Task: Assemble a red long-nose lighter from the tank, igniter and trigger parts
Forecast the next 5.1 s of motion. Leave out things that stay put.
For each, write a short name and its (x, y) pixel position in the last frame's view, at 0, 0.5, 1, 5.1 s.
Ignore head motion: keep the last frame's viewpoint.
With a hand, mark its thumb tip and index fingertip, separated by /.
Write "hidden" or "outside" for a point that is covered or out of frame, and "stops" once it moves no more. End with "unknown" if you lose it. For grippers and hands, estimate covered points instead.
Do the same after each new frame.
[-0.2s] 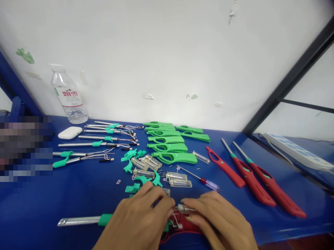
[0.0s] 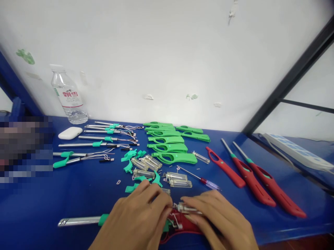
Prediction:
clear plastic fuel tank: (188, 208) (187, 209) (186, 210) (185, 215)
left hand: (159, 200)/(168, 210) (159, 209)/(168, 215) (156, 213)/(167, 216) (147, 224)/(169, 221)
right hand: (195, 214)/(186, 205) (199, 216)/(183, 207) (196, 213)/(180, 202) (189, 210)/(179, 214)

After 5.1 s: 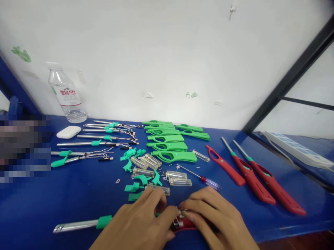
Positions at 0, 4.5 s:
open red lighter body with metal nozzle: (176, 225) (168, 223)
left hand: (147, 222)/(169, 219) (120, 219)/(139, 220)
right hand: (189, 209)/(179, 212) (180, 218)/(181, 215)

